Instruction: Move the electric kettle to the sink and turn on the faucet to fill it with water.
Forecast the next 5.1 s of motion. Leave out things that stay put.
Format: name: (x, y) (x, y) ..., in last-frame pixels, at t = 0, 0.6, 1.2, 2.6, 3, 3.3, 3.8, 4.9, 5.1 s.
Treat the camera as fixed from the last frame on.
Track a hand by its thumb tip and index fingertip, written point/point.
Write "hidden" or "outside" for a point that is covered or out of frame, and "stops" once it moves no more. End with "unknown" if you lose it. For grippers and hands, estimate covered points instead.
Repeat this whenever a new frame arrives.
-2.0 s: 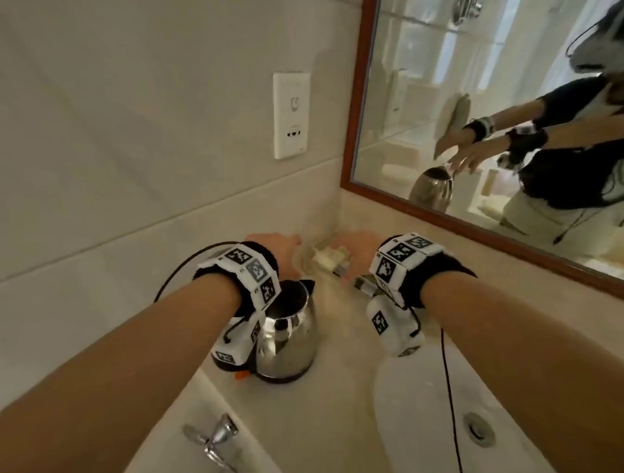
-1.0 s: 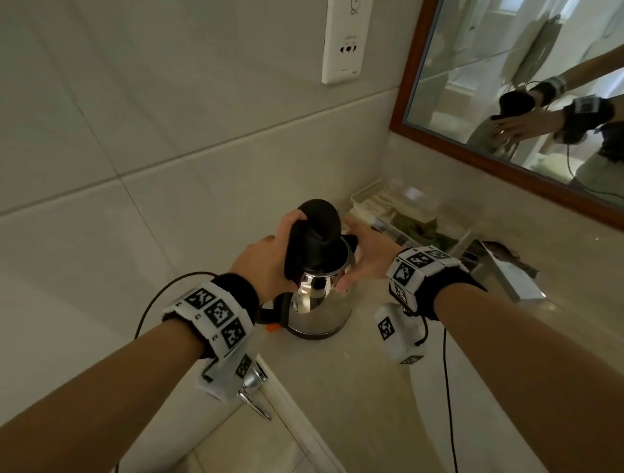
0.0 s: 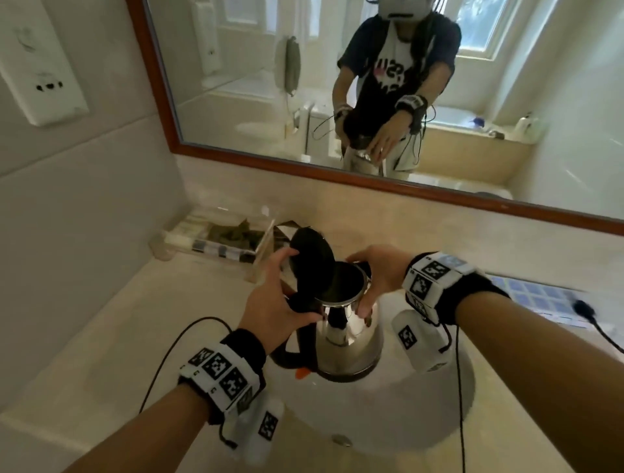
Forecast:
stainless steel electric kettle: (341, 324) (356, 327) (352, 310) stops
left hand: (323, 314)/(304, 252) (338, 328)/(319, 283) (336, 315)/(309, 276) (333, 312)/(304, 272) stops
right hand: (355, 314)/(345, 266) (359, 330)/(343, 301) (341, 244)/(336, 232) (355, 317)/(330, 274) (357, 317)/(331, 275) (357, 316)/(330, 276) stops

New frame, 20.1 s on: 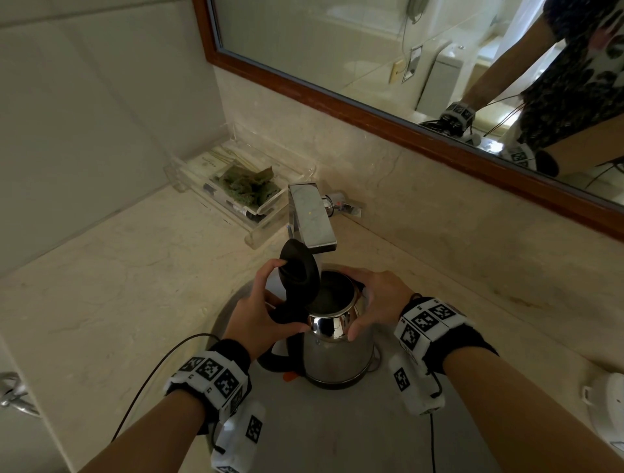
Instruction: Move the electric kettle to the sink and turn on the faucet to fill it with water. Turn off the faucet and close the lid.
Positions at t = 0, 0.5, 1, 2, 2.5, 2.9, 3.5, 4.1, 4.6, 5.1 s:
left hand: (306, 327)/(283, 258) (307, 328)/(285, 260) (308, 328)/(286, 260) (310, 328)/(290, 262) stops
right hand: (346, 339)/(330, 268) (346, 339)/(329, 268) (346, 340)/(329, 269) (349, 339)/(331, 269) (347, 340)/(331, 270) (348, 341)/(332, 269) (344, 339)/(328, 270) (369, 244)/(364, 211) (367, 246)/(358, 211) (352, 336)/(347, 269)

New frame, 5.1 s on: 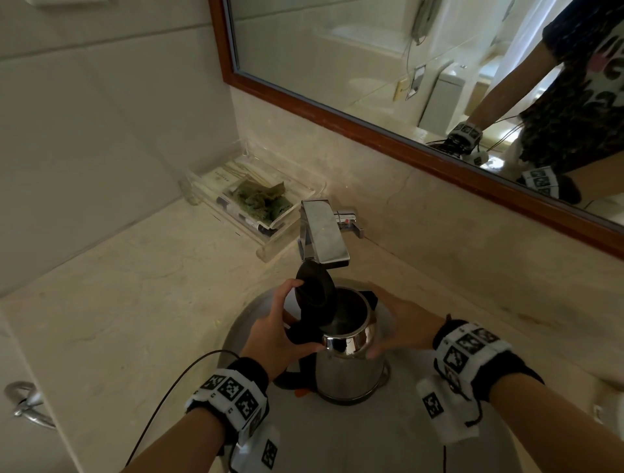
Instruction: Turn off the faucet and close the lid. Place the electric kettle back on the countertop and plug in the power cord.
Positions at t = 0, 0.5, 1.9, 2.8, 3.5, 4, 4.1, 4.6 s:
stainless steel electric kettle: (346, 346) (352, 350) outside hidden hidden hidden hidden hidden
left hand: (325, 345)/(307, 281) (337, 362)/(349, 298) outside unknown
right hand: (364, 351)/(357, 284) (368, 373)/(363, 302) outside unknown

